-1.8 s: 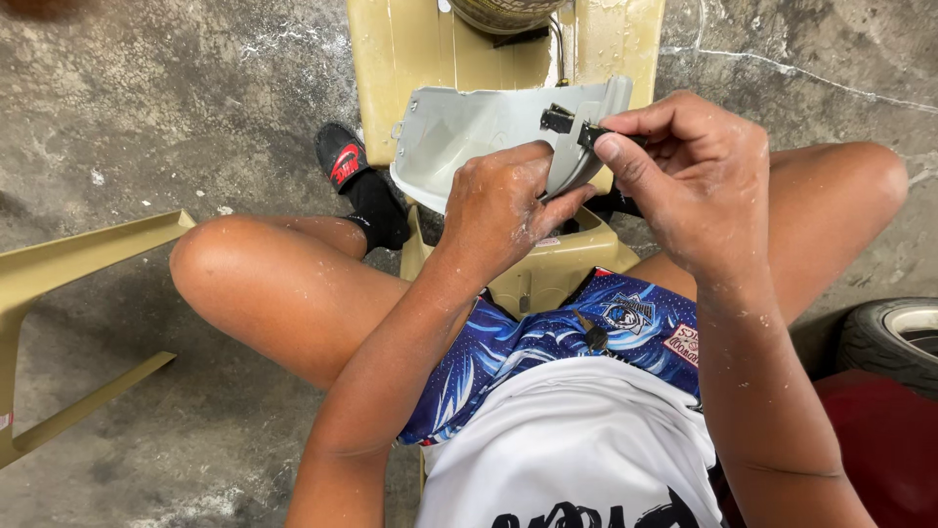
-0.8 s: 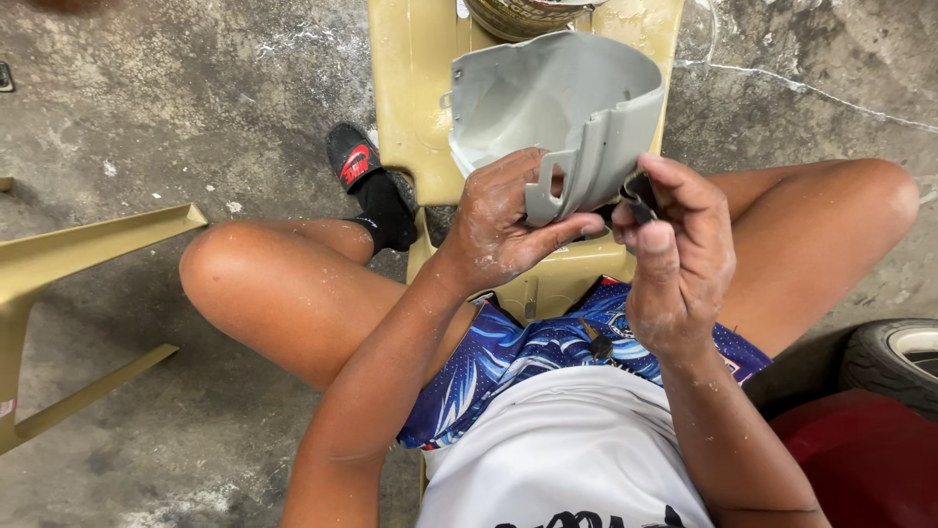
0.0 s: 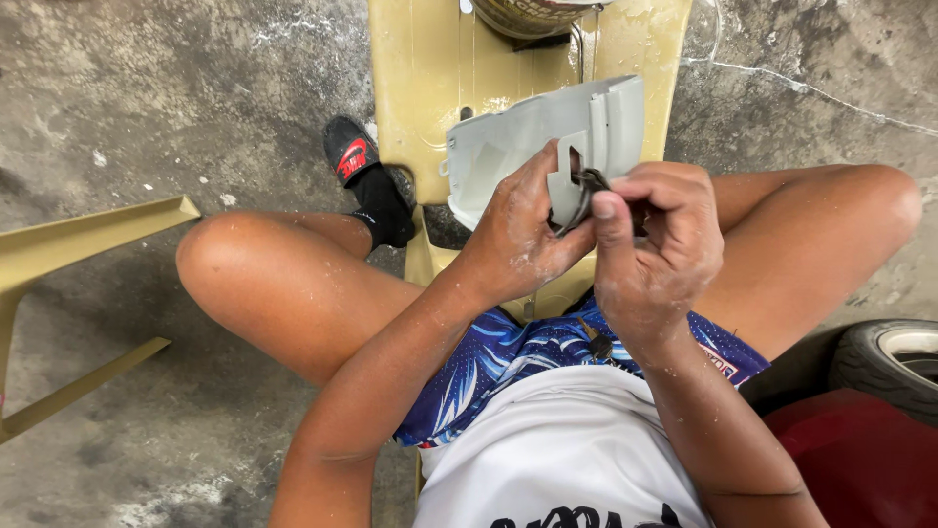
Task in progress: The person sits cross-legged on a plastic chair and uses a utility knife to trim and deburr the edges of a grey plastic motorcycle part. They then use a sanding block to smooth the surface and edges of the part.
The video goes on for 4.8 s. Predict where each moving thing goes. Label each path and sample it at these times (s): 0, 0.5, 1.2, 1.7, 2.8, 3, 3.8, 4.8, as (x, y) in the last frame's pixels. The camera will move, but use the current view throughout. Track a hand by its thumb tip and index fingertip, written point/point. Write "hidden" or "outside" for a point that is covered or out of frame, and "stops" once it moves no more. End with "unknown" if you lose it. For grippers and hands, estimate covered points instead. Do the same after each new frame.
grey plastic motorcycle cover: (542, 144) (503, 170) (503, 175) (494, 145) (509, 128) (518, 109) (487, 104) (513, 130)
rolled black sandpaper: (589, 191) (594, 171) (593, 152) (622, 166) (702, 115) (697, 152) hidden hidden
yellow-handled screwdriver: (579, 62) (579, 62) (579, 62) (579, 62) (579, 62) (579, 62) (579, 62) (794, 174)
left hand: (613, 219)/(594, 150) (606, 178)/(596, 157) (607, 175)/(592, 158) (588, 165)/(570, 138) (601, 165)/(593, 135) (608, 167)/(603, 145) (528, 146)/(498, 129) (585, 210)/(556, 150)
right hand: (603, 193)/(627, 187) (585, 164)/(600, 172) (589, 152)/(600, 163) (625, 167)/(637, 168) (717, 100)/(724, 102) (731, 139)/(733, 139) (629, 73)/(628, 65) (848, 215)/(749, 187)

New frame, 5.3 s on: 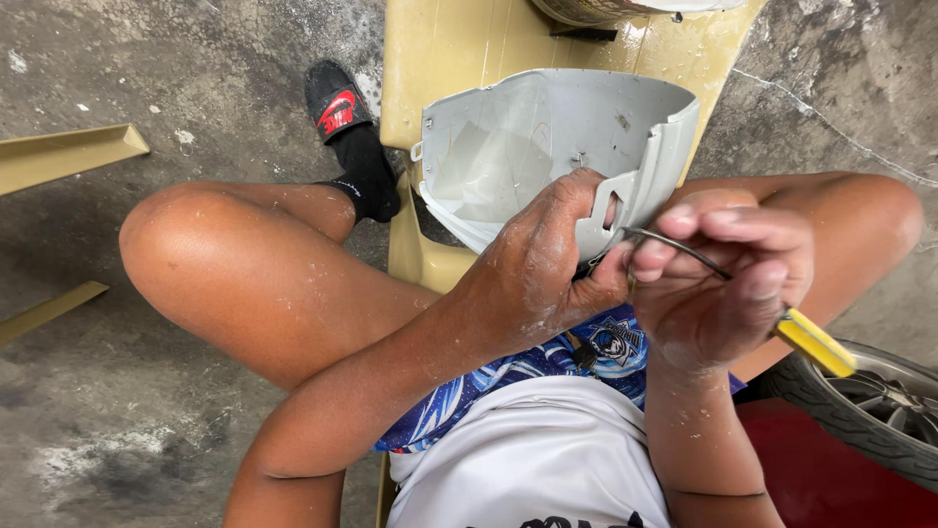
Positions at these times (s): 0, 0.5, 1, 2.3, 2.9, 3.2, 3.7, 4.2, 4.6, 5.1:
grey plastic motorcycle cover: (554, 147) (555, 157) (539, 148) (509, 147) (497, 150) (516, 150) (511, 156) (552, 165) (516, 143) (532, 136)
yellow-handled screwdriver: (777, 317) (739, 351) (704, 376) (684, 373) (692, 374) (683, 369) (674, 369) (654, 340) (567, 322) (612, 290)
left hand: (632, 263)/(600, 192) (627, 266)/(592, 204) (630, 270)/(595, 209) (620, 251)/(584, 197) (618, 249)/(584, 193) (625, 253)/(588, 198) (617, 254)/(589, 190) (616, 221)/(583, 186) (607, 225)/(556, 163) (645, 275)/(593, 161)
right hand: (761, 281)/(727, 230) (668, 272)/(715, 262) (655, 276)/(687, 293) (642, 266)/(655, 297) (635, 256)/(656, 280) (643, 271)/(683, 285) (638, 274)/(658, 284) (628, 238)/(656, 245) (614, 263)/(635, 229) (765, 275)/(718, 253)

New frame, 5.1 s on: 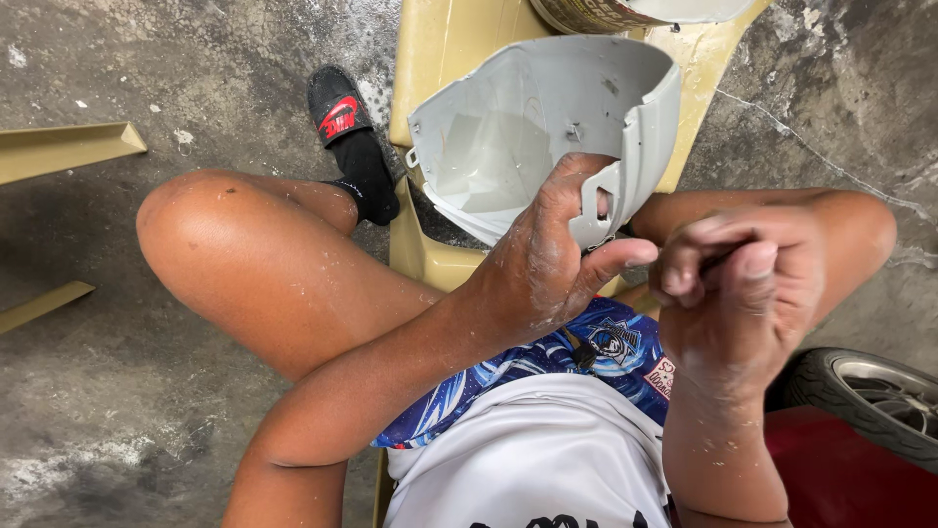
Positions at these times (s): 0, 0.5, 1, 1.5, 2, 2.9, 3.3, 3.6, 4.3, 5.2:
grey plastic motorcycle cover: (542, 132) (539, 123) (566, 142) (586, 128) (600, 119) (552, 97) (544, 101) (546, 102) (550, 105) (541, 112)
rolled black sandpaper: hidden hidden hidden (620, 261) (617, 223) (595, 281) (594, 282) (592, 280) (586, 270) (591, 258)
yellow-handled screwdriver: (617, 279) (668, 241) (666, 233) (663, 224) (696, 197) (638, 260) (636, 261) (632, 263) (629, 248) (627, 229)
left hand: (648, 264)/(600, 156) (645, 289)/(600, 188) (613, 276)/(589, 174) (633, 291)/(630, 189) (601, 242)/(631, 177) (630, 284)/(624, 175) (625, 284)/(612, 186) (623, 282)/(608, 181) (617, 268)/(617, 169) (619, 253)/(605, 161)
right hand: (761, 259)/(716, 242) (678, 256)/(680, 245) (629, 264)/(657, 261) (664, 236)/(684, 250) (702, 219)/(706, 228) (647, 274)/(656, 277) (640, 273)/(659, 275) (636, 270)/(646, 279) (630, 264)/(640, 278) (643, 248)/(652, 262)

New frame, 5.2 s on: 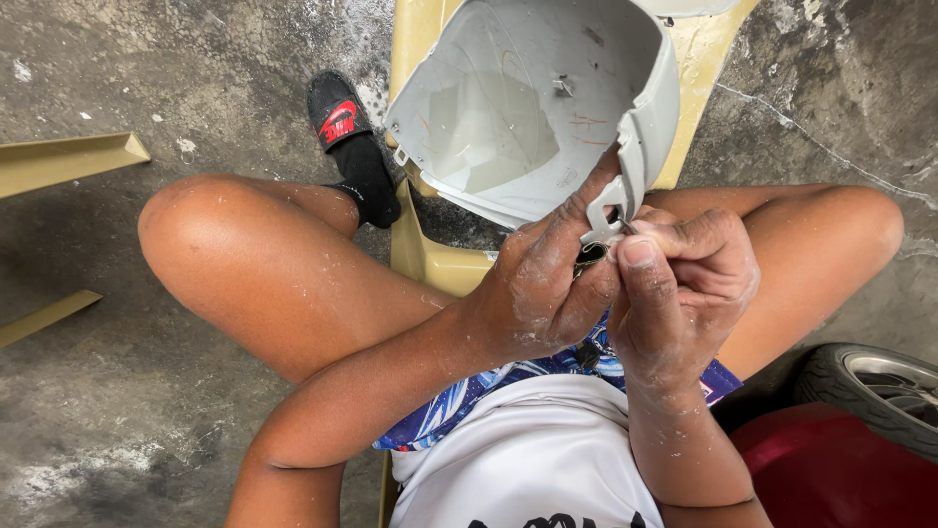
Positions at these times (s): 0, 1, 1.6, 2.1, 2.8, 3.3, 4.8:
grey plastic motorcycle cover: (535, 110) (525, 114) (532, 115) (528, 116) (584, 116) (578, 119) (578, 125)
rolled black sandpaper: (589, 255) (591, 250) (593, 249) (594, 250) (559, 291) (549, 298) (552, 312)
yellow-handled screwdriver: (626, 226) (628, 222) (633, 219) (633, 223) (596, 281) (587, 286) (591, 302)
left hand: (617, 250)/(601, 157) (620, 253)/(593, 154) (616, 243)/(610, 164) (624, 251)/(605, 162) (591, 290)/(612, 216) (586, 296)/(603, 243) (585, 311)/(606, 260)
right hand: (642, 244)/(651, 259) (643, 238)/(653, 255) (651, 231)/(659, 252) (647, 236)/(660, 260) (605, 286)/(631, 294) (594, 289)/(620, 296) (596, 303)/(630, 317)

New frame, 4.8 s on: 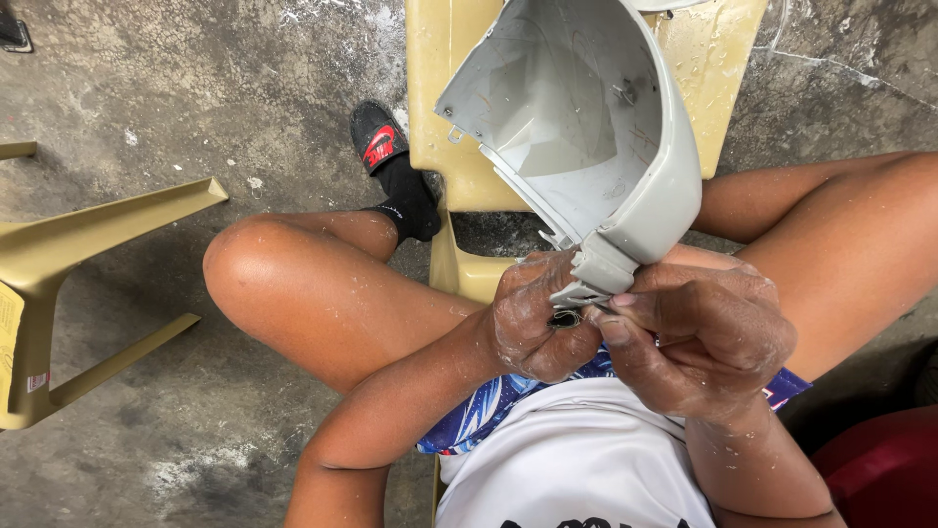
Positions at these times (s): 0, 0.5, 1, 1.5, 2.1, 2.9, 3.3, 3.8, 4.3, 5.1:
grey plastic motorcycle cover: (575, 132) (565, 130) (565, 143) (512, 135) (489, 105) (537, 108) (513, 104) (514, 85) (538, 84) (536, 86)
rolled black sandpaper: (564, 317) (554, 330) (535, 347) (452, 256) (454, 163) (765, 79) outside outside (675, 24) (625, 27)
yellow-handled screwdriver: (604, 305) (748, 303) (743, 316) (688, 203) (634, 93) (643, 118) (643, 118) (643, 118) hidden hidden
left hand: (599, 314)/(616, 263) (589, 334)/(605, 242) (579, 355)/(598, 296) (490, 238)/(469, 207) (497, 161)/(491, 110) (580, 180)/(576, 107) (570, 149)/(579, 118) (597, 88)/(593, 47) (656, 79)/(622, 87) (645, 85)/(633, 82)
right hand: (600, 308)/(640, 319) (588, 318)/(613, 316) (571, 354)/(594, 342) (669, 234)/(680, 225) (654, 102)/(682, 60) (790, 81)/(797, 68) outside outside (682, 59)/(705, 22) (627, 33)/(653, 26)

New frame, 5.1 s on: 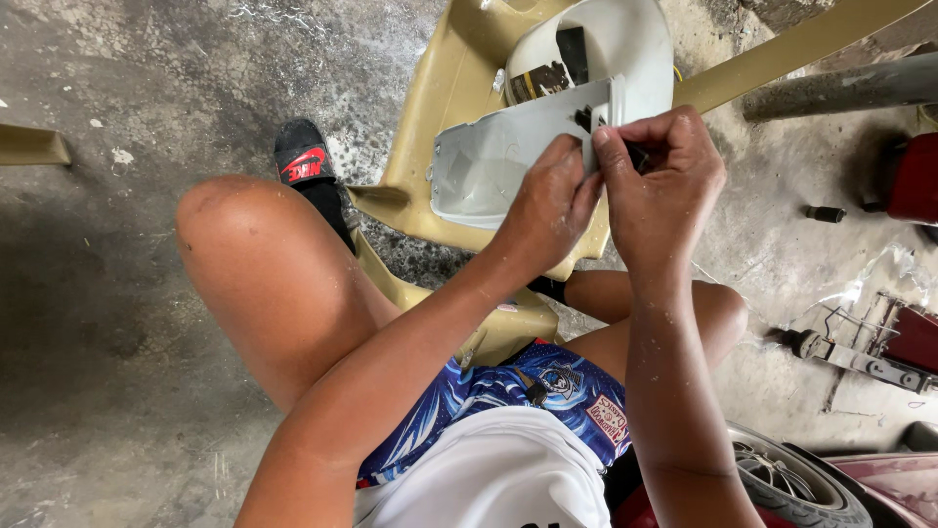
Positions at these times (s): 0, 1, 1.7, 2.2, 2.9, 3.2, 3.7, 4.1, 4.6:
grey plastic motorcycle cover: (520, 150) (519, 154) (526, 162) (527, 158) (524, 159) (524, 159) (528, 163) (573, 157) (573, 203)
rolled black sandpaper: (604, 129) (589, 128) (592, 141) (610, 159) (594, 165) (600, 160) (608, 184) (688, 220) (686, 227)
left hand: (600, 173)/(590, 169) (598, 178)/(592, 178) (602, 189)/(600, 172) (601, 181)/(574, 183) (589, 183)/(587, 179) (596, 193)/(586, 189) (595, 192)/(596, 194) (531, 246)/(528, 231) (495, 245)/(501, 232)
right hand: (603, 134)/(622, 134) (611, 142)/(613, 136) (610, 161)/(615, 155) (636, 166)/(641, 159) (610, 184)/(615, 180) (613, 174)/(614, 169) (622, 193)/(631, 204) (703, 225)/(690, 242) (695, 237)/(677, 233)

